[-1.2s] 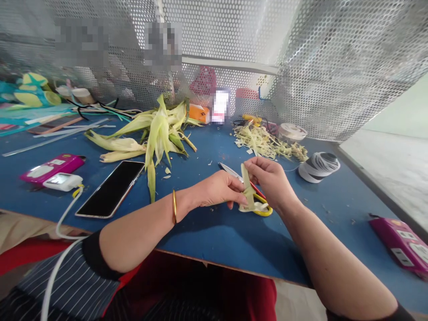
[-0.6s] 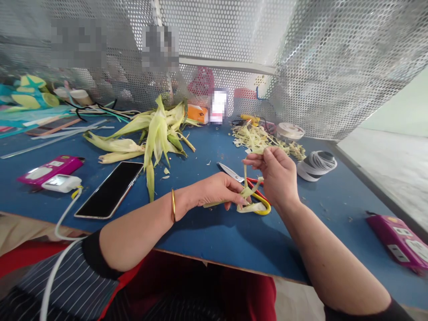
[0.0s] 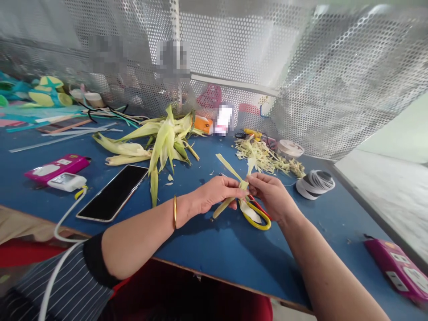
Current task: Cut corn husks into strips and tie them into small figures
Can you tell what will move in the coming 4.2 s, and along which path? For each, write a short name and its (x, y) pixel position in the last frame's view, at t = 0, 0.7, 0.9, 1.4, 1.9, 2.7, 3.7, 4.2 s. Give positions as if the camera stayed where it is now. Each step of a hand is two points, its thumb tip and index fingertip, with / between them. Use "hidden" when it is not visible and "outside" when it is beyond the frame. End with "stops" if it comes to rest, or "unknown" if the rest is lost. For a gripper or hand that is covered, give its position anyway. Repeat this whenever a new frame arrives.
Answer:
knotted pale green corn husk strips: (243, 185) (243, 186) (239, 181) (235, 173) stops
left hand: (254, 194)/(247, 197) (255, 196)/(246, 200) (250, 189)/(243, 193) (243, 180)/(242, 179) (243, 175)/(239, 177) (237, 173)/(235, 172) (244, 175)/(237, 180) (238, 168)/(236, 179)
right hand: (246, 175)/(250, 186) (256, 170)/(258, 180) (258, 168)/(257, 173) (230, 187)/(234, 198) (229, 191)/(235, 203) unknown

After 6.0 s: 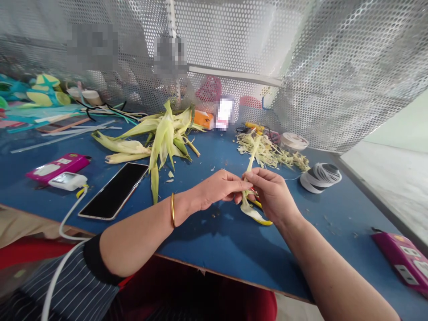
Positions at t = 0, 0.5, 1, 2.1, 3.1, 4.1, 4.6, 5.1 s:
knotted pale green corn husk strips: (246, 186) (246, 186) (241, 166) (236, 168) (241, 175) (246, 185) (237, 177) (235, 180)
left hand: (256, 185)/(253, 200) (253, 183)/(249, 197) (247, 172)/(249, 170) (243, 168)/(243, 170) (250, 174)/(243, 185) (251, 195)/(247, 204) (243, 176)/(238, 185) (242, 182)/(238, 188)
right hand: (244, 174)/(246, 180) (250, 169)/(249, 173) (234, 182)/(236, 192) (242, 175)/(242, 178) (247, 169)/(243, 175) (240, 176)/(242, 183) (240, 175)/(234, 180) (242, 172)/(238, 177)

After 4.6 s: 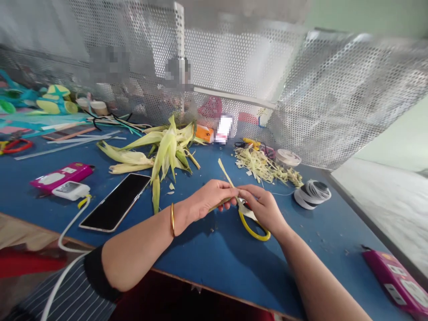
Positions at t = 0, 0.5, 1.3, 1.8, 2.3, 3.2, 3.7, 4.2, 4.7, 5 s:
knotted pale green corn husk strips: (236, 192) (234, 194) (230, 178) (231, 178) (235, 179) (239, 183) (238, 190) (235, 179) stops
left hand: (242, 191)/(237, 200) (241, 197)/(237, 203) (239, 178)/(235, 183) (238, 180)/(236, 184) (239, 179)/(236, 179) (243, 178)/(244, 188) (245, 191)/(242, 196) (240, 186)/(242, 182) (241, 188)/(241, 187) (240, 185)/(241, 183)
right hand: (239, 190)/(233, 194) (241, 187)/(237, 192) (237, 188)/(238, 196) (236, 191)/(235, 200) (246, 183)/(241, 187) (242, 187)/(236, 187) (244, 184)/(246, 192) (243, 194)/(236, 191) (233, 203)/(228, 205) (233, 202)/(226, 199)

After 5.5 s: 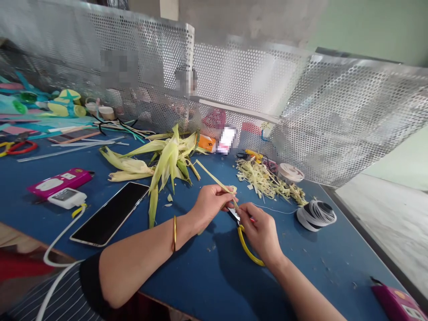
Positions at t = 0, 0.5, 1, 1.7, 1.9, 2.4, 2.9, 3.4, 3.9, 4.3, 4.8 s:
knotted pale green corn husk strips: (231, 192) (243, 225) (230, 201) (234, 203) (240, 206) (241, 206) (242, 203) (237, 204) (246, 209) (241, 201) (241, 201)
left hand: (236, 195)/(237, 197) (254, 236)/(245, 246) (234, 193)/(238, 203) (241, 196)/(241, 205) (242, 196)/(244, 207) (243, 200)/(243, 207) (248, 208)/(246, 207) (241, 206)/(240, 209) (246, 219)/(244, 225) (240, 209)/(240, 210) (242, 204)/(236, 203)
right hand: (238, 209)/(237, 218) (239, 208)/(237, 215) (233, 226)/(227, 223) (227, 228)/(219, 225) (249, 207)/(245, 209) (243, 203)/(244, 208) (243, 201)/(242, 209) (241, 216)/(236, 215) (249, 203)/(255, 217) (244, 204)/(246, 209) (253, 207)/(249, 210)

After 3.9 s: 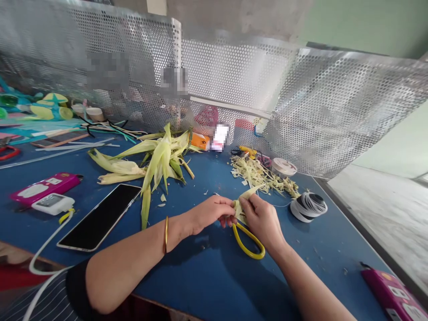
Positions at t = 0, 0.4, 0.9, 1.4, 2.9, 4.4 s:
knotted pale green corn husk strips: (239, 205) (234, 197) (233, 198) (235, 202) (233, 203) (236, 214)
left hand: (238, 214)/(237, 220) (233, 205)/(233, 206) (235, 200)/(229, 199) (235, 202)/(231, 198) (232, 202)/(228, 201) (234, 219)/(240, 197)
right hand: (242, 199)/(248, 212) (237, 200)/(240, 205) (245, 203)/(241, 205) (250, 191)/(241, 194) (241, 205)/(236, 207) (237, 204)/(238, 210)

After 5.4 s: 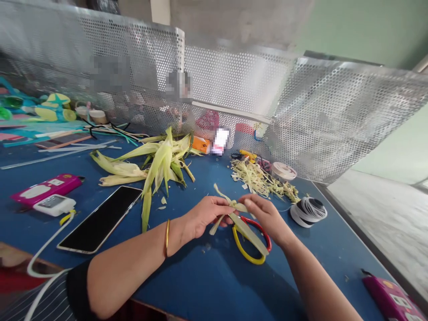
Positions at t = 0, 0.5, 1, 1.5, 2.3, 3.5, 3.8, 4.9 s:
knotted pale green corn husk strips: (233, 207) (233, 208) (227, 196) (228, 195) (226, 193) (228, 198) (229, 199) (230, 201)
left hand: (239, 211)/(236, 214) (238, 211)/(230, 215) (236, 202)/(230, 206) (235, 198)/(232, 200) (231, 195)/(230, 194) (233, 201)/(230, 205) (233, 198)/(228, 205) (240, 204)/(233, 211)
right hand: (244, 199)/(240, 202) (241, 204)/(242, 213) (226, 224)/(218, 220) (223, 228)/(220, 231) (230, 224)/(224, 214) (240, 209)/(245, 218) (238, 210)/(245, 218) (237, 203)/(238, 214)

